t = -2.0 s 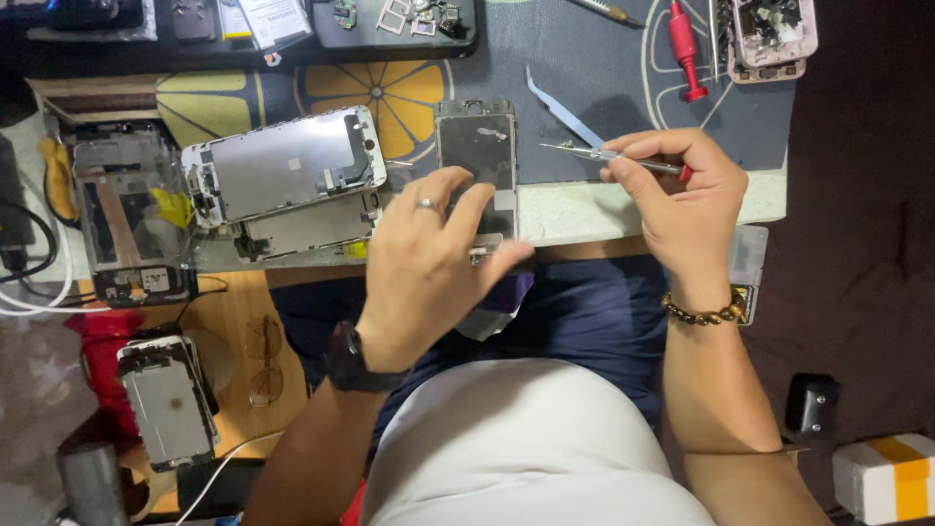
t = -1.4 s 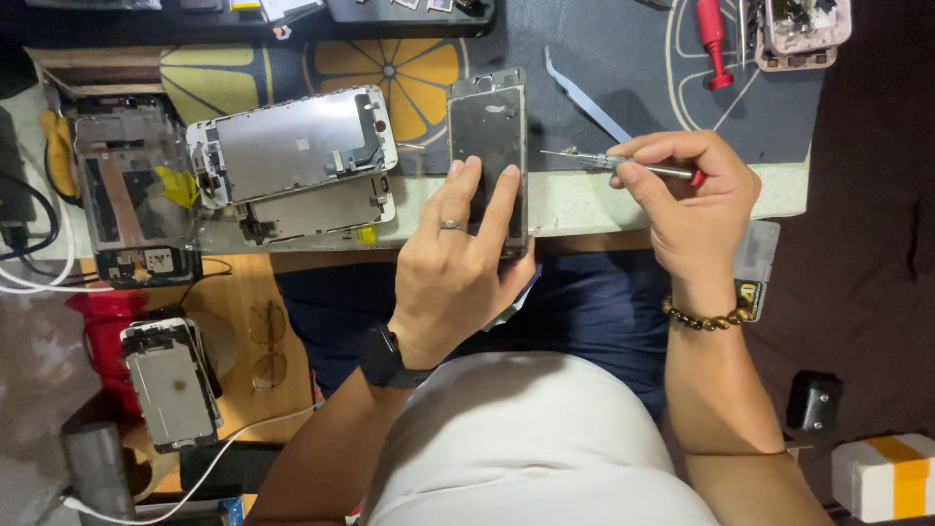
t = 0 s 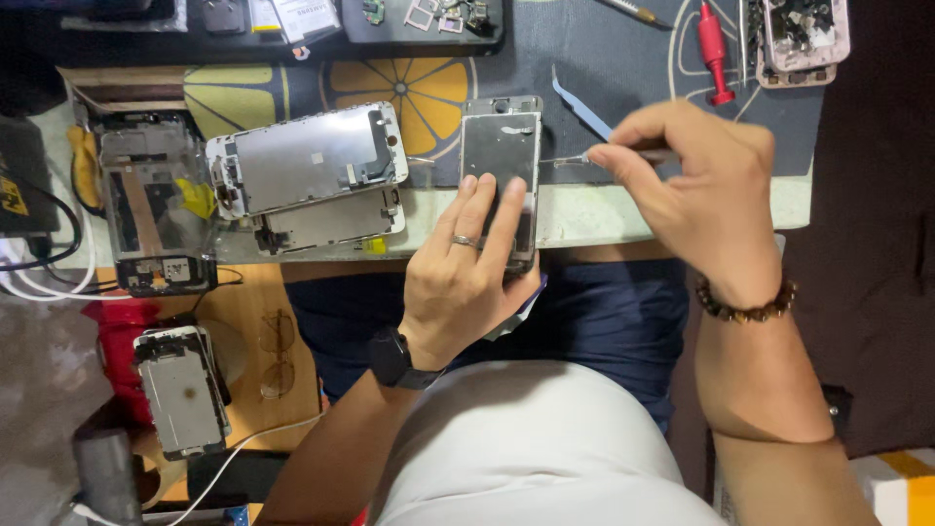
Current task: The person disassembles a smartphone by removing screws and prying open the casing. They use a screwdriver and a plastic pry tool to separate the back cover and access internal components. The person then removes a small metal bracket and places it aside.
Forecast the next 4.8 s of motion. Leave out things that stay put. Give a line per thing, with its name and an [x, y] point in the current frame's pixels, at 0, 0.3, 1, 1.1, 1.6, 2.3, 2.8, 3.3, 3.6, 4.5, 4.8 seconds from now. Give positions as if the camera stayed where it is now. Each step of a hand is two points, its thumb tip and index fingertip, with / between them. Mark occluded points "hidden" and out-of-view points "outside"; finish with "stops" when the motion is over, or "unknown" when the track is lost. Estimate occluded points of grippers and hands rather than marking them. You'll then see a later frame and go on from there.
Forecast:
silver screwdriver with red cap: [625, 156] [626, 157] [626, 164] [624, 161] [622, 164] [623, 162] [623, 163] [623, 168] [619, 172] [624, 192] [621, 193]
left hand: [527, 254]/[514, 186] [533, 248]/[506, 192] [533, 248]/[510, 195] [533, 249]/[510, 195] [534, 250]/[510, 195] [530, 248]/[510, 195] [529, 247]/[510, 196] [531, 248]/[511, 199] [538, 252]/[508, 197] [541, 183]/[543, 178] [557, 191]/[561, 179]
right hand: [601, 146]/[622, 143] [606, 157]/[621, 145] [620, 164]/[624, 150] [618, 169]/[626, 155] [627, 163]/[625, 146] [626, 168]/[625, 147] [625, 174]/[628, 150] [621, 176]/[626, 150] [619, 180]/[624, 152] [620, 200]/[640, 185] [616, 201]/[634, 186]

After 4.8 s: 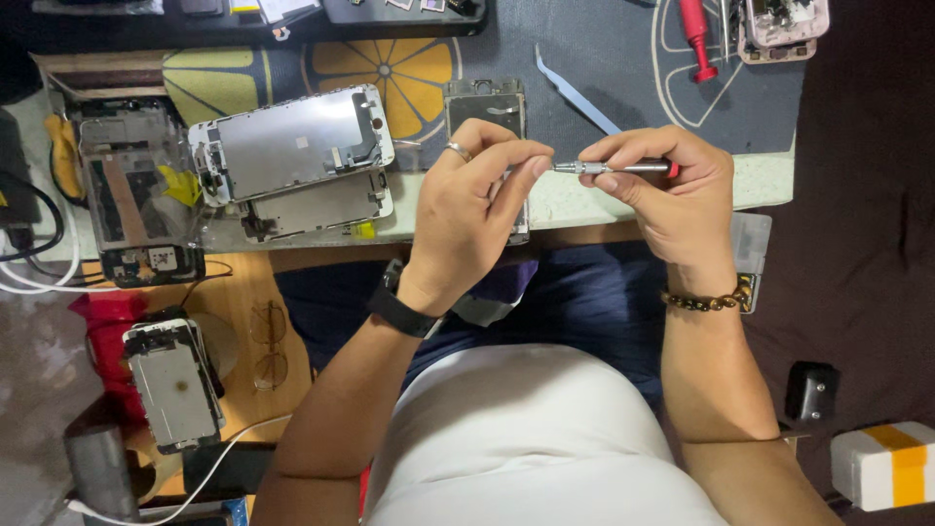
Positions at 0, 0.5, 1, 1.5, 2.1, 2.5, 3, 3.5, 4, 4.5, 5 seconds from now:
dark phone screen assembly: [486, 155] [488, 164] [478, 143] [477, 132] stops
silver screwdriver with red cap: [605, 168] [622, 147] [613, 153] [621, 149] [608, 147] [619, 171] [616, 175] stops
left hand: [538, 166]/[542, 154] [461, 240]/[479, 205] [520, 218]/[495, 174] [518, 213]/[503, 178] [514, 216]/[500, 181] [514, 213]/[501, 180] [513, 213]/[501, 178] [513, 212]/[502, 178] [512, 212]/[502, 178] [513, 211]/[501, 178] [515, 209]/[484, 163]
right hand: [600, 177]/[617, 160] [621, 149]/[636, 138] [615, 148]/[629, 143] [614, 148]/[636, 144] [596, 144]/[613, 143] [615, 169]/[628, 161] [608, 178]/[620, 169] [604, 174]/[617, 163] [602, 180]/[607, 160] [606, 175]/[609, 156] [610, 182]/[612, 158]

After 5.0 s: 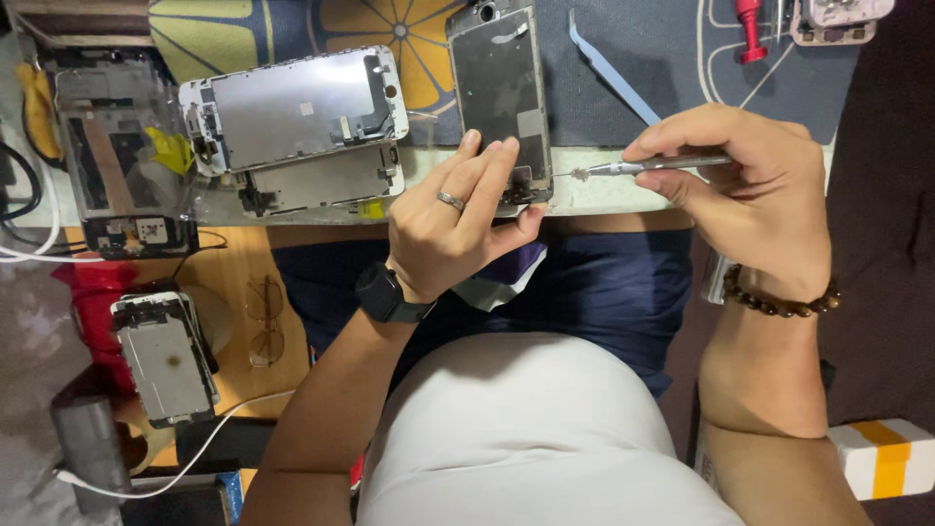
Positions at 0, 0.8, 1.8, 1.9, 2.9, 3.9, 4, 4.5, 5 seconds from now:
silver screwdriver with red cap: [647, 165] [648, 168] [647, 166] [648, 170] [663, 161] [627, 188] [627, 187] [750, 35] hidden
left hand: [534, 193]/[506, 141] [539, 194]/[478, 116] [539, 190]/[487, 118] [540, 190]/[488, 118] [539, 199]/[516, 145] [572, 187]/[575, 177] [571, 188]/[575, 178] [523, 199]/[511, 159] [517, 211]/[495, 162]
right hand: [642, 170]/[647, 144] [648, 170]/[652, 147] [645, 177]/[652, 146] [645, 177]/[652, 148] [661, 166]/[679, 159] [631, 196]/[652, 182] [629, 195]/[649, 182] [725, 21]/[729, 25] [695, 35]/outside

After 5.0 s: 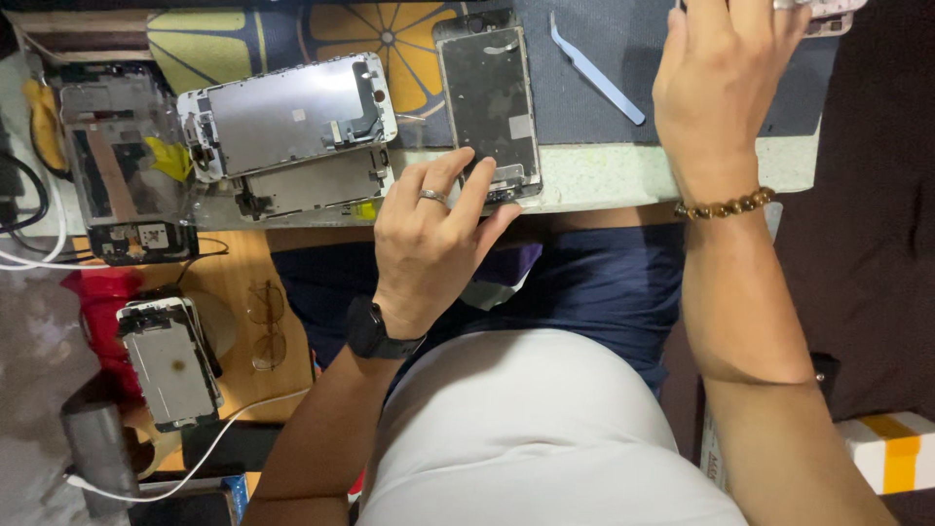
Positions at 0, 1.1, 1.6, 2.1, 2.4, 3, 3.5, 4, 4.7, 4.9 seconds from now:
dark phone screen assembly: [488, 107] [495, 116] [500, 117] [498, 114] [502, 114] [504, 108] [512, 135] [509, 137] [557, 133] [555, 140]
left hand: [510, 209]/[486, 162] [527, 196]/[485, 144] [529, 175]/[485, 133] [530, 160]/[483, 122] [541, 171]/[486, 121] [552, 182]/[487, 120] [548, 216]/[497, 140] [535, 157]/[484, 97] [573, 188]/[524, 86] [567, 188]/[527, 83]
right hand: [679, 31]/outside [558, 172]/[556, 145] [559, 163]/[563, 136] [557, 163]/[560, 135] [559, 160]/[562, 134] [562, 151]/[561, 129] [547, 166]/[541, 139] [535, 191]/[536, 150] [603, 125]/[624, 67] [595, 125]/[607, 83]

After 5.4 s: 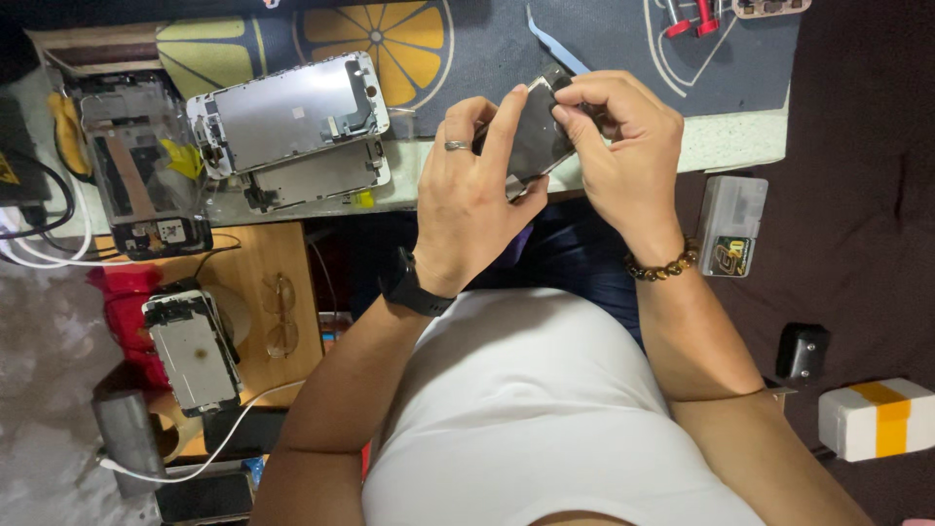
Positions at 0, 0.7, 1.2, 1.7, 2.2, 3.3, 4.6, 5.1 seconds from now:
left hand: [536, 178]/[519, 90] [538, 183]/[505, 95] [526, 180]/[510, 96] [528, 181]/[507, 94] [527, 183]/[508, 97] [526, 168]/[503, 83] [487, 192]/[467, 150] [478, 184]/[463, 151]
right hand: [566, 108]/[568, 98] [582, 95]/[580, 76] [559, 98]/[565, 95] [578, 95]/[582, 95] [602, 144]/[595, 124] [588, 120]/[598, 103] [560, 188]/[584, 108] [562, 189]/[585, 115]

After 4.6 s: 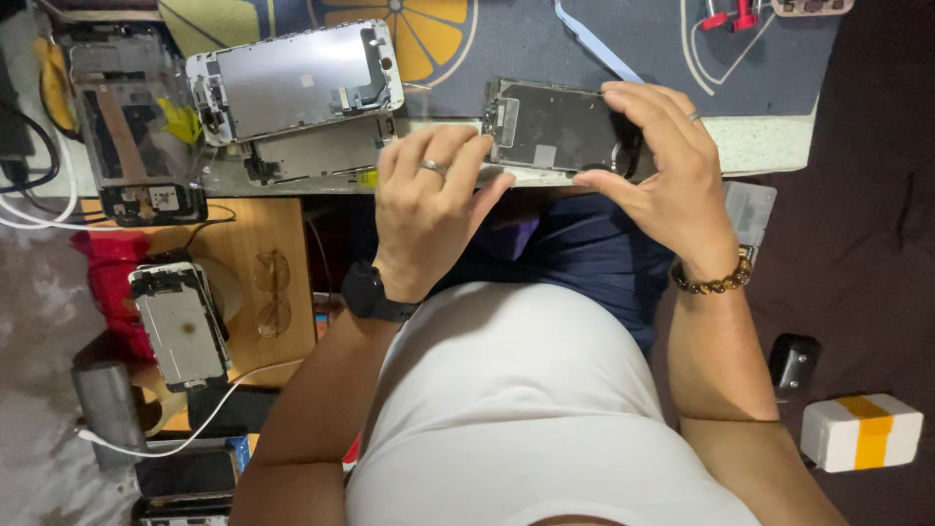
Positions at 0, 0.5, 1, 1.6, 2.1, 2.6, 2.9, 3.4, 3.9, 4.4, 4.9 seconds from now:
dark phone screen assembly: [564, 129] [560, 133] [559, 144] [523, 117] [518, 116] [512, 112] [520, 119] [531, 124] stops
silver screwdriver with red cap: [710, 10] [710, 10] [710, 10] [710, 10] outside outside [771, 67] [704, 91] [666, 95] [658, 97] [651, 94]
left hand: [502, 176]/[488, 131] [494, 168]/[483, 131] [505, 176]/[480, 123] [554, 120]/[493, 49] [552, 149]/[493, 29] [543, 146]/[487, 30] [550, 153]/[500, 38] [558, 165]/[502, 38] stops
right hand: [577, 178]/[610, 96] [578, 179]/[610, 103] [574, 193]/[603, 112] [518, 225]/[566, 153] [698, 2]/outside [771, 0]/outside [830, 63]/[818, 75] [691, 85]/[765, 70] [652, 101]/[716, 73] [644, 98]/[692, 87] [650, 98]/[666, 94]

